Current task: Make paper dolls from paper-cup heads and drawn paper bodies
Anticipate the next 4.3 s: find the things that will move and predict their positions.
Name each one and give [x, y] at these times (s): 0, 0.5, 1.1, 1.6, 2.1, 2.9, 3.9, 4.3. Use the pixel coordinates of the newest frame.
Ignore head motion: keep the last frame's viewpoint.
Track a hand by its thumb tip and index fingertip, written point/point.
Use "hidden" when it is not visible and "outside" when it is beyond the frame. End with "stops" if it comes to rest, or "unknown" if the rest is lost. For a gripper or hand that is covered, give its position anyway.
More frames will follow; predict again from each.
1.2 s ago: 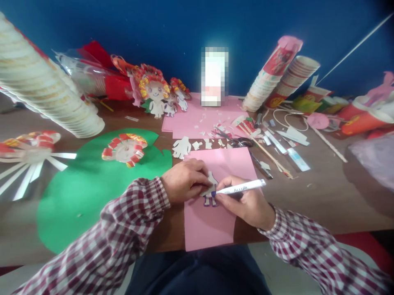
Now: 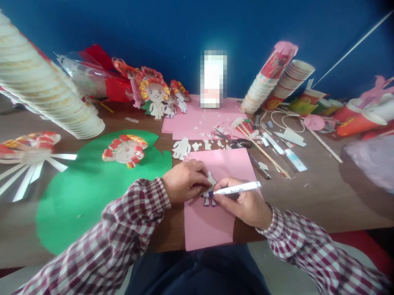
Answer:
white marker with purple tip: [236, 189] [238, 187] [239, 187] [245, 180] [255, 172] [249, 184] [241, 197] [240, 198]
right hand: [216, 195]/[214, 194] [217, 195]/[215, 194] [218, 193]/[220, 195] [226, 185]/[228, 189] [237, 173]/[237, 179] [229, 189]/[229, 190] [220, 199]/[220, 199] [219, 199]/[220, 199]

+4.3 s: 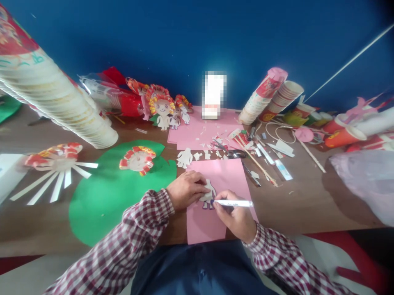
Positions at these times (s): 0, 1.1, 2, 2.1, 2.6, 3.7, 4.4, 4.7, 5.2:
white marker with purple tip: [233, 203] [232, 203] [235, 200] [238, 196] [229, 192] [228, 194] [234, 188] [231, 192] [228, 193]
right hand: [215, 204]/[216, 203] [214, 203]/[215, 204] [216, 202]/[217, 201] [221, 198]/[223, 201] [212, 197]/[214, 196] [211, 202]/[215, 203] [218, 192]/[222, 194] [214, 198]/[217, 197] [211, 197]/[214, 197]

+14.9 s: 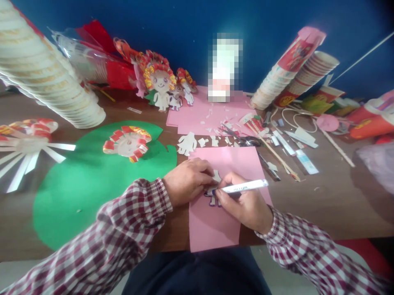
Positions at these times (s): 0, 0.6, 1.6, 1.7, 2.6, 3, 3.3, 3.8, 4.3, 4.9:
white marker with purple tip: [243, 187] [242, 187] [244, 187] [244, 187] [250, 182] [247, 183] [245, 185] [244, 185] [245, 183] [250, 181]
right hand: [218, 192]/[221, 194] [218, 192]/[221, 195] [218, 193]/[223, 195] [219, 193]/[223, 195] [224, 189]/[230, 191] [223, 188]/[228, 190] [222, 189]/[226, 191] [221, 189]/[225, 191] [222, 188]/[226, 191] [224, 185]/[229, 190]

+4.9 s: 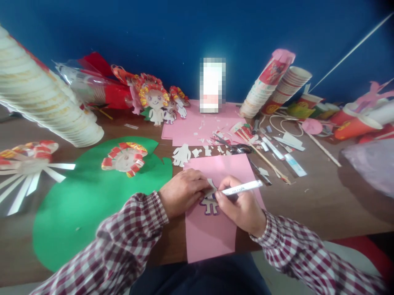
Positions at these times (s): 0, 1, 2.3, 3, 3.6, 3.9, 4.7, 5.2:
white marker with purple tip: [240, 188] [234, 198] [234, 198] [236, 198] [237, 196] [274, 186] [230, 175] [224, 180]
left hand: [205, 190]/[212, 190] [202, 191]/[208, 188] [259, 258]/[233, 217] [250, 237]/[224, 207] [251, 240]/[225, 200] [256, 246]/[225, 202] [257, 245]/[227, 205] [258, 246]/[226, 206]
right hand: [217, 193]/[222, 198] [223, 189]/[213, 186] [223, 191]/[214, 187] [224, 190]/[215, 188] [223, 189]/[213, 186] [247, 184]/[233, 173] [211, 186]/[216, 187] [209, 190]/[212, 192]

